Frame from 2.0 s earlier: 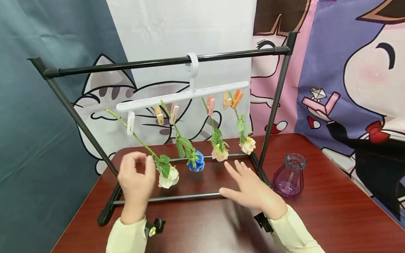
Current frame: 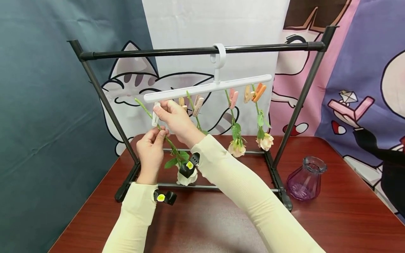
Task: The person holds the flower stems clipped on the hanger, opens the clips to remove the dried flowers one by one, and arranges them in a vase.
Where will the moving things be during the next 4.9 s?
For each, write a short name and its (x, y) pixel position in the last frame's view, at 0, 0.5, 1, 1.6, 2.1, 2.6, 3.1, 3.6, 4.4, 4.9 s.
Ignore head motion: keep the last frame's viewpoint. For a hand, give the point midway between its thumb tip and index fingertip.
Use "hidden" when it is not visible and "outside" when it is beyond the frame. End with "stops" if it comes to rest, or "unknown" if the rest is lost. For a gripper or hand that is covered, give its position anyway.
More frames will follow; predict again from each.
large white rose: (177, 156) (176, 156) (166, 157) (168, 158) (176, 144) (147, 144) (153, 137) (158, 135) (157, 135) (164, 125)
left hand: (164, 128) (162, 132) (148, 135) (154, 136) (174, 144) (188, 148) (203, 154) (206, 157) (213, 162) (218, 171)
right hand: (153, 108) (154, 106) (154, 107) (171, 123) (210, 126) (227, 132) (210, 161) (212, 167) (215, 168) (220, 167)

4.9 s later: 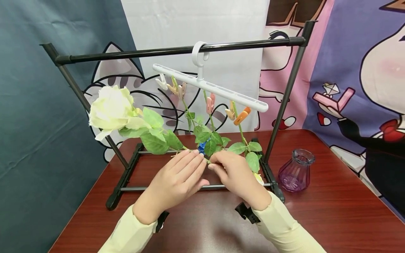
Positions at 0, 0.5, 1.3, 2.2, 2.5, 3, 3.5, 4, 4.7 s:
large white rose: (149, 128) (223, 72) (364, 80) (317, 104) (311, 110) (299, 114) (289, 119) (288, 119) (305, 119)
blue rose: (194, 124) (194, 124) (194, 124) (187, 129) (184, 132) (184, 134) (182, 136) (184, 136) (180, 136)
left hand: (206, 171) (198, 168) (146, 111) (183, 111) (181, 111) (181, 114) stops
right hand: (209, 167) (236, 153) (322, 133) (307, 151) (306, 152) (303, 155) (300, 157) (299, 152) (304, 148)

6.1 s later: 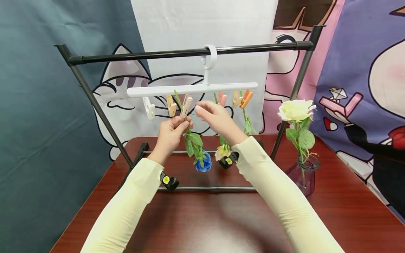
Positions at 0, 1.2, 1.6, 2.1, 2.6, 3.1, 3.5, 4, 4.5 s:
blue rose: (192, 141) (185, 150) (183, 157) (184, 158) (188, 150) (160, 149) (160, 145) (170, 137) (175, 132)
left hand: (189, 121) (182, 132) (181, 141) (185, 142) (192, 147) (193, 151) (195, 153) (204, 160) (207, 163)
right hand: (194, 106) (182, 97) (181, 97) (195, 99) (214, 95) (203, 148) (207, 155) (213, 162) (216, 166)

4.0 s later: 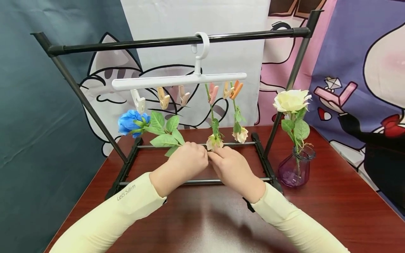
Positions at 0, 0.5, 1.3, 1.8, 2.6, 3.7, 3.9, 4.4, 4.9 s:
blue rose: (163, 132) (169, 127) (173, 127) (210, 104) (375, 81) (339, 104) (323, 110) (307, 113) (307, 115)
pale peach rose: (215, 126) (215, 126) (215, 126) (215, 126) (215, 126) (217, 133) (216, 135) (215, 136) (218, 138)
left hand: (199, 155) (202, 158) (216, 157) (212, 158) (205, 108) (217, 111) stops
right hand: (208, 158) (212, 161) (221, 160) (250, 142) (337, 129) (316, 144) (311, 148) (306, 148) (306, 148)

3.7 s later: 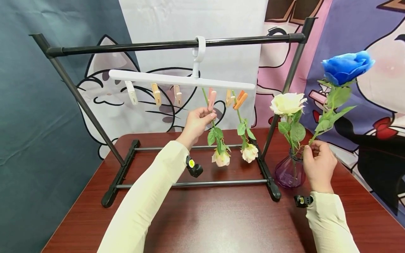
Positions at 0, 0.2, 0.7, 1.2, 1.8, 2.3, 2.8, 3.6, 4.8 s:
blue rose: (333, 107) (318, 112) (302, 116) (303, 118) (303, 116) (305, 111) (308, 110) (310, 119) (316, 132)
pale peach rose: (216, 134) (215, 136) (214, 138) (217, 139) (216, 140) (215, 140) (215, 139) (215, 140) (221, 142)
right hand: (312, 146) (306, 149) (302, 149) (302, 150) (312, 124) (310, 113) (311, 113) (315, 139) (219, 111)

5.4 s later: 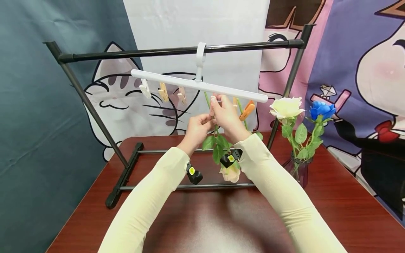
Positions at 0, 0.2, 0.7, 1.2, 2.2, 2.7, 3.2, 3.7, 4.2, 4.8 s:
pale peach rose: (220, 145) (220, 145) (216, 148) (210, 149) (199, 154) (178, 142) (186, 131) (240, 66) (374, 77) (353, 124)
left hand: (217, 119) (218, 120) (215, 126) (208, 125) (214, 141) (210, 145) (224, 146) (215, 162) (200, 156) (206, 119)
right hand: (211, 98) (211, 98) (214, 97) (214, 99) (232, 117) (226, 142) (236, 141) (278, 126) (338, 130) (313, 151)

